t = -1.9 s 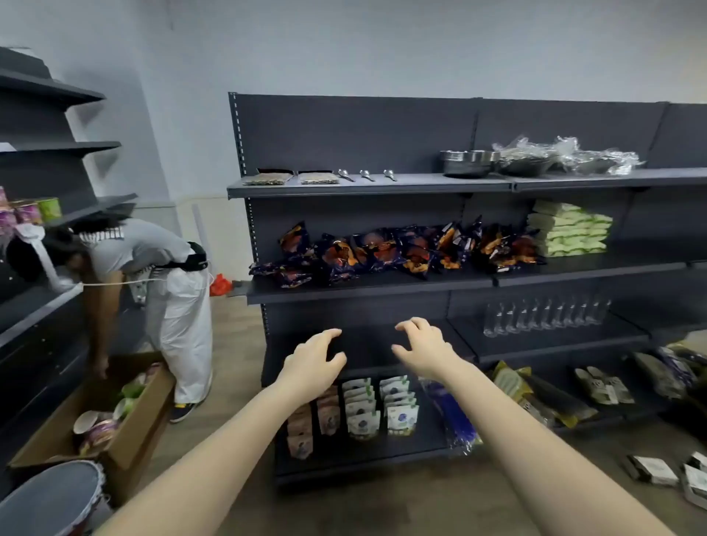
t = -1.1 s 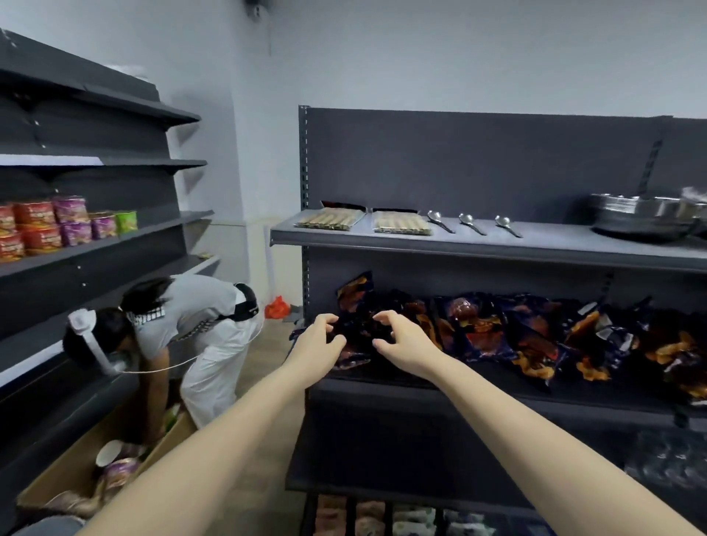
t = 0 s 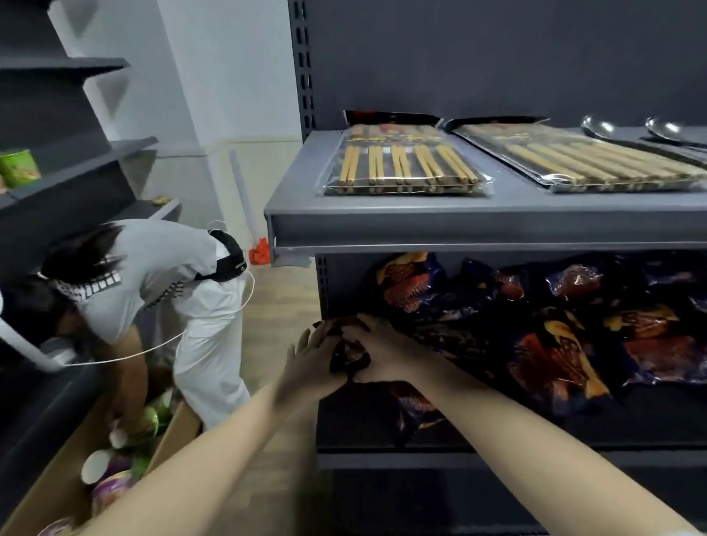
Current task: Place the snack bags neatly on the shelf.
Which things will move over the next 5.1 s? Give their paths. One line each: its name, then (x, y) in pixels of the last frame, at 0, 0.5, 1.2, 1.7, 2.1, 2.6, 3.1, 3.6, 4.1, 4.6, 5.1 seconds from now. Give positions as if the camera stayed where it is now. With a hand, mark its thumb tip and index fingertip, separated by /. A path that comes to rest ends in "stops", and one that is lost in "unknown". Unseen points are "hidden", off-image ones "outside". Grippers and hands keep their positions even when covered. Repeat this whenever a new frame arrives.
dark blue chip bag: (349, 348) (344, 344) (341, 346) (345, 295) (342, 313) (337, 290) (355, 290) (364, 287) stops
dark blue chip bag: (556, 362) (556, 362) (556, 362) (556, 362) (556, 362) (556, 362) (556, 362) (556, 362) (584, 381) (588, 383) (605, 365)
left hand: (346, 376)/(338, 328) (337, 371)/(341, 333) (340, 313)/(339, 289) (324, 307)/(320, 297) (322, 343)/(313, 324) (320, 302)/(316, 284) (348, 302)/(337, 289) (396, 383)/(384, 342) (501, 407)/(499, 359) (578, 385)/(533, 341) (594, 359)/(563, 315)
right hand: (354, 376)/(345, 322) (361, 363)/(347, 326) (361, 343)/(350, 345) (397, 292)/(405, 264) (357, 343)/(362, 329) (381, 350)/(396, 308) (389, 377)/(394, 365) (474, 355)/(476, 329) (575, 401)/(600, 381) (606, 399)/(638, 371) (634, 384)/(668, 329)

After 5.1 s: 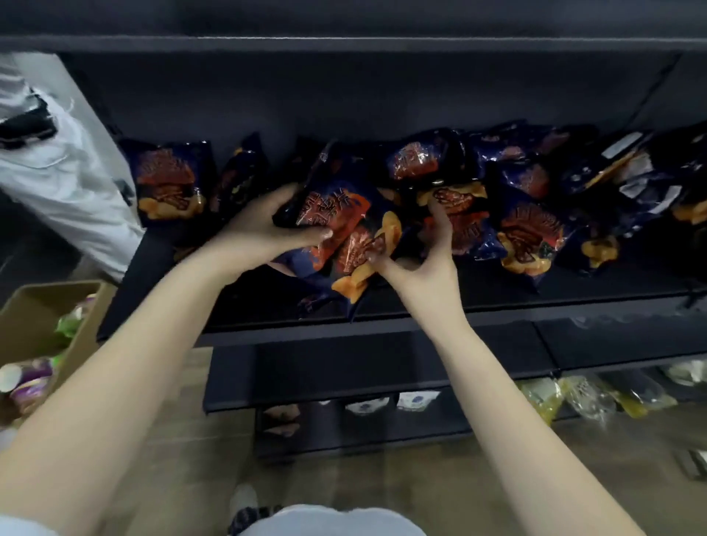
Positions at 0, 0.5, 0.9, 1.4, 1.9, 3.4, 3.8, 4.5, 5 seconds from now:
dark blue chip bag: (342, 234) (169, 313) (76, 264) (61, 208) (144, 204) (160, 183) stops
dark blue chip bag: (205, 274) (205, 274) (205, 274) (205, 274) (219, 286) (148, 268) (113, 276) (155, 225) (158, 228)
left hand: (331, 228)/(323, 185) (149, 286)/(138, 238) (98, 284)/(106, 254) (97, 227)/(89, 201) (151, 214)/(152, 200) (135, 307)/(103, 256) (75, 252)/(65, 237) (136, 243)/(125, 219) (136, 248)/(115, 211)
right hand: (371, 252)/(425, 197) (201, 275)/(194, 252) (124, 239)/(125, 215) (149, 293)/(160, 246) (181, 338)/(179, 277) (193, 233)/(176, 234) (130, 290)/(136, 257) (180, 308)/(207, 300) (186, 305)/(215, 282)

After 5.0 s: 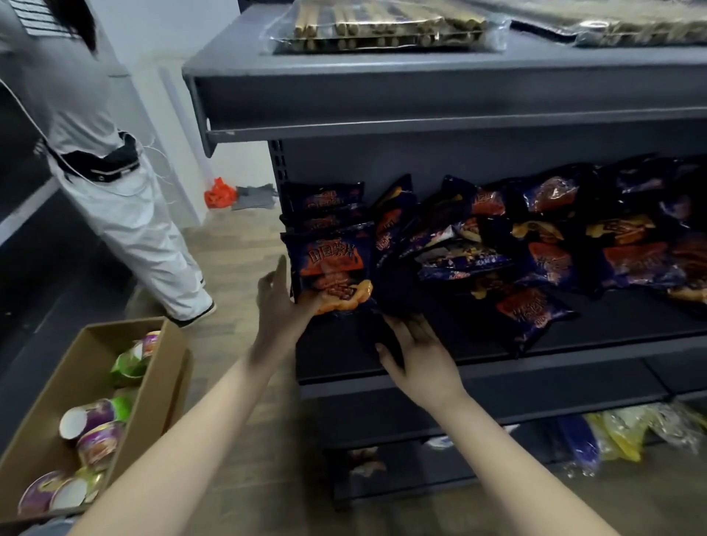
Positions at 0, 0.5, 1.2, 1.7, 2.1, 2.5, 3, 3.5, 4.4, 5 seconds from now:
dark blue chip bag: (544, 254) (544, 254) (546, 251) (555, 262) (567, 238) (467, 227) (376, 285) (352, 319) (338, 297) (342, 291)
dark blue chip bag: (632, 252) (632, 252) (642, 251) (653, 288) (655, 292) (638, 292) stops
left hand: (330, 290)/(286, 253) (462, 284)/(471, 250) (557, 256)/(521, 203) (567, 236)/(531, 222) (581, 227)/(548, 206) (464, 225)/(428, 219) (350, 330)/(321, 322) (368, 324)/(329, 287) (336, 314)/(283, 271) (349, 309)/(311, 270)
right hand: (378, 345)/(385, 319) (473, 306)/(468, 290) (605, 303)/(610, 274) (583, 322)/(568, 288) (598, 318)/(579, 286) (534, 304)/(507, 277) (406, 316)/(409, 287) (381, 290)/(373, 251) (350, 331)/(384, 285) (348, 330)/(383, 287)

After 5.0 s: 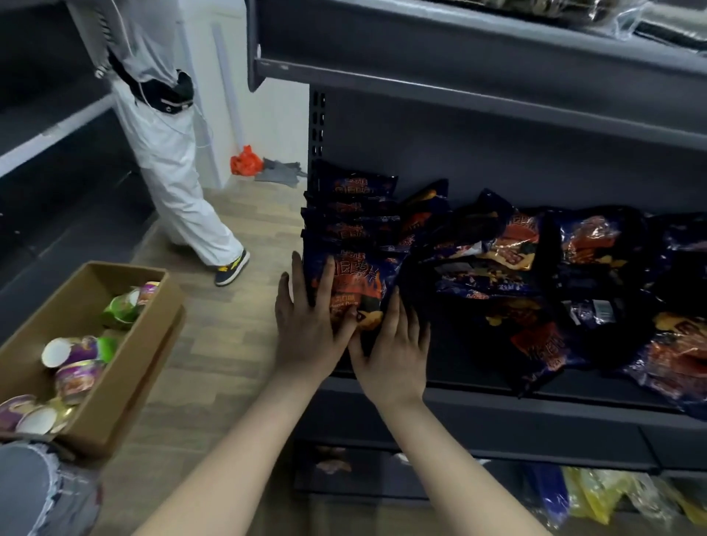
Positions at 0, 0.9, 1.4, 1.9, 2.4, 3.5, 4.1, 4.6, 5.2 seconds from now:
dark blue chip bag: (536, 343) (536, 343) (536, 343) (536, 343) (536, 343) (530, 346) (529, 393) (465, 451) (446, 338)
left hand: (356, 305)/(327, 256) (357, 306)/(328, 254) (352, 302)/(326, 255) (353, 306)/(325, 254) (355, 304)/(324, 254) (542, 337)/(484, 309) (539, 374)/(548, 331) (491, 411)/(471, 340) (448, 367)/(391, 318)
right hand: (351, 327)/(396, 291) (353, 320)/(397, 284) (355, 322)/(401, 287) (354, 335)/(395, 289) (355, 340)/(394, 293) (563, 379)/(566, 349) (585, 386)/(623, 312) (472, 453)/(459, 403) (553, 281)/(507, 283)

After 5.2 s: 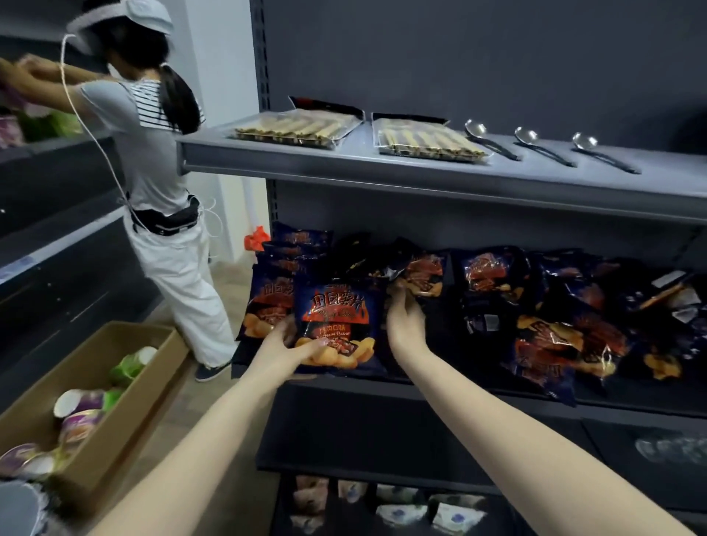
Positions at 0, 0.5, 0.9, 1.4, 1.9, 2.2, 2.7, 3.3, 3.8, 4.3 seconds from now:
dark blue chip bag: (337, 326) (363, 323) (370, 332) (370, 338) (368, 326) (401, 286) (445, 288) (448, 284) stops
dark blue chip bag: (351, 256) (351, 256) (351, 256) (359, 262) (388, 246) (470, 246) (558, 321) (487, 382) (436, 490) (381, 354)
left hand: (329, 339)/(303, 315) (350, 328)/(335, 307) (355, 333)/(347, 311) (355, 341)/(348, 316) (358, 327)/(348, 303) (390, 289)/(376, 266) (430, 311)/(425, 288) (478, 307)/(473, 280) (440, 482)/(437, 426) (378, 351)/(365, 325)
right hand: (399, 280)/(381, 288) (351, 238)/(348, 223) (352, 277)/(353, 259) (367, 291)/(368, 264) (415, 239)/(412, 234) (501, 248)/(498, 238) (592, 344)/(583, 332) (510, 371)/(513, 367) (442, 414)/(424, 386) (395, 371)/(406, 342)

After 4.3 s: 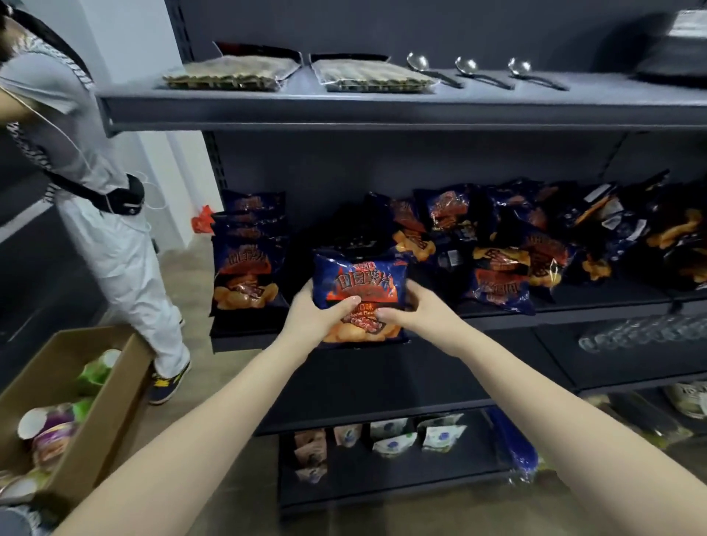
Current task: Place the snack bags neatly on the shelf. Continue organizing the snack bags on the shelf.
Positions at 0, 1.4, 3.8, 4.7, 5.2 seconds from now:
dark blue chip bag: (360, 298) (325, 213) (304, 184) stops
dark blue chip bag: hidden hidden (334, 258) (322, 245) (325, 223)
left hand: (356, 297)/(340, 276) (370, 259)/(365, 244) (336, 212)/(340, 209) (305, 220)/(311, 205) (297, 198)/(306, 190)
right hand: (376, 312)/(381, 286) (336, 221)/(352, 200) (331, 236)/(321, 253) (333, 253)/(340, 231) (338, 228)/(348, 213)

